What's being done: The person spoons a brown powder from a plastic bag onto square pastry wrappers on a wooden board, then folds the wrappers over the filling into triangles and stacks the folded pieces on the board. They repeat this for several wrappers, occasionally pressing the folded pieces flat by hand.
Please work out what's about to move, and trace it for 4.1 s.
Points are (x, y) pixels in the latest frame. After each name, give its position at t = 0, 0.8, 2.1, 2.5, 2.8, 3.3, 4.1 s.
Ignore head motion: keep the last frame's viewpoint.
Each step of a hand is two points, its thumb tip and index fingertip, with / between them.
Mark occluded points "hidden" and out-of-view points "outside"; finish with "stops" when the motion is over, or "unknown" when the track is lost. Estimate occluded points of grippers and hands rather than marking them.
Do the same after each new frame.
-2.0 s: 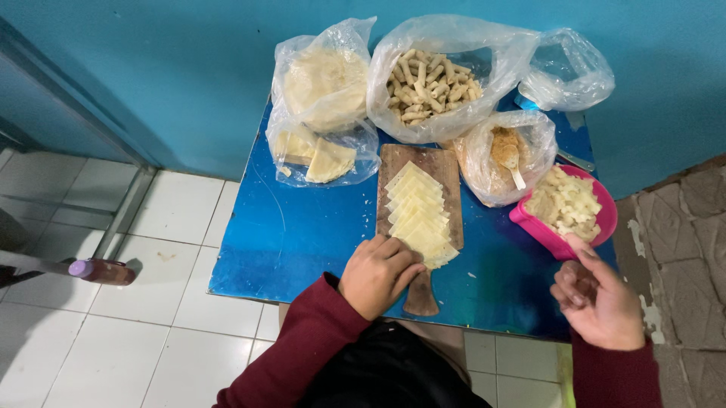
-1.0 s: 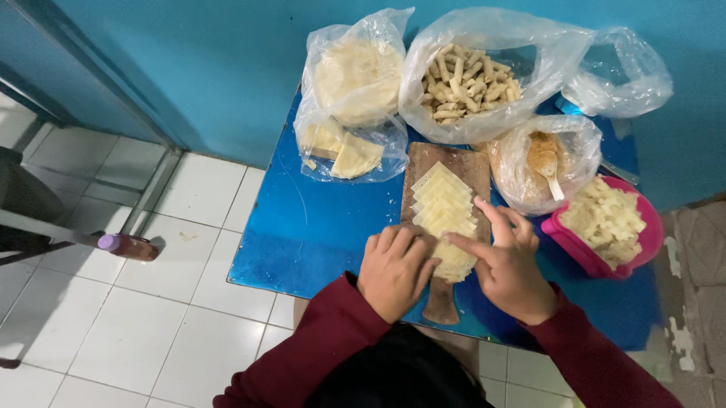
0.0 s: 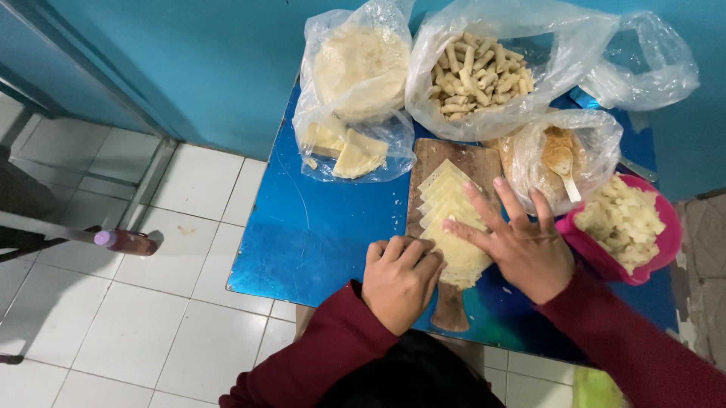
bunch of pale yellow pastry wrappers: (450, 192) (460, 189) (451, 182) (455, 182) (458, 189) (468, 192) (459, 189)
left hand: (441, 264)/(438, 255) (441, 234)/(436, 205) (433, 181)/(432, 137) (436, 181)/(441, 137) (449, 193)/(463, 149) (452, 198)/(468, 152) (436, 194)/(445, 167)
right hand: (498, 226)/(444, 215) (506, 204)/(472, 171) (467, 216)/(475, 172) (463, 223)/(473, 176) (466, 233)/(475, 180) (469, 224)/(482, 168) (469, 211)/(477, 169)

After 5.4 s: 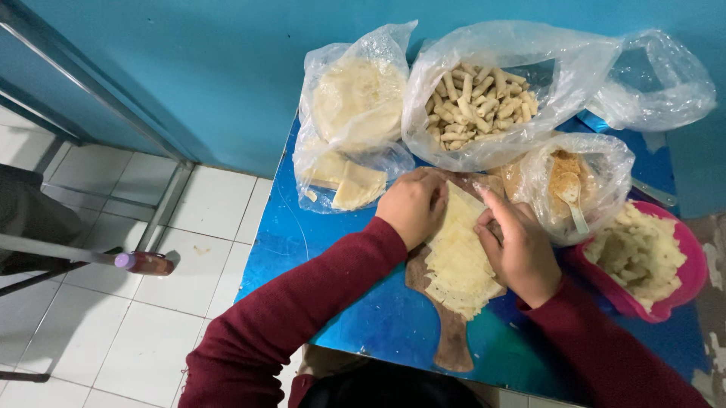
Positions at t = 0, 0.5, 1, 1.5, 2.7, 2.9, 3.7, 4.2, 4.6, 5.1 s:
left hand: (443, 196)/(441, 190) (446, 198)/(440, 191) (440, 198)/(440, 189) (417, 240)/(418, 227) (431, 223)/(425, 217) (430, 228)/(425, 220) (427, 229)/(424, 217) (426, 231)/(422, 212) (428, 247)/(432, 233) (423, 249)/(435, 232)
right hand: (481, 229)/(481, 189) (482, 230)/(487, 185) (491, 232)/(495, 186) (501, 245)/(517, 195) (474, 235)/(484, 180) (475, 232)/(490, 178) (474, 233)/(487, 184) (484, 235)/(479, 200) (485, 233)/(444, 209) (495, 213)/(461, 197)

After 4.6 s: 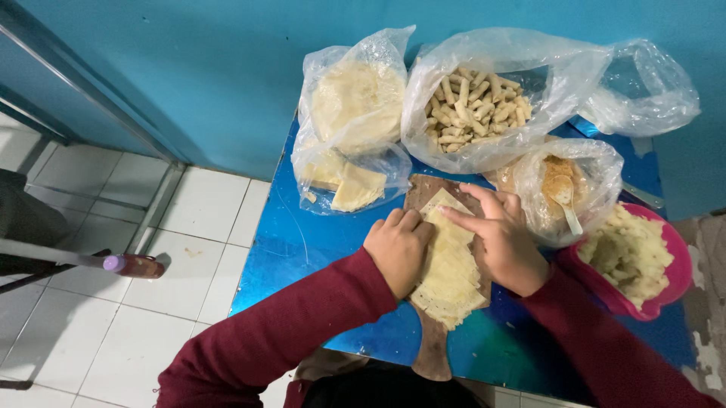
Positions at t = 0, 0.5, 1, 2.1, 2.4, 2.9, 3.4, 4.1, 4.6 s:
left hand: (426, 248)/(430, 234) (421, 250)/(433, 233) (423, 246)/(433, 234) (421, 246)/(430, 232) (421, 248)/(431, 235) (423, 246)/(429, 237) (423, 244)/(430, 234) (423, 301)/(423, 258) (421, 300)/(421, 257)
right hand: (482, 234)/(442, 211) (491, 215)/(459, 199) (477, 205)/(459, 191) (492, 222)/(443, 204) (486, 204)/(441, 188) (478, 201)/(443, 178) (500, 217)/(476, 192) (442, 329)/(440, 278) (477, 284)/(466, 283)

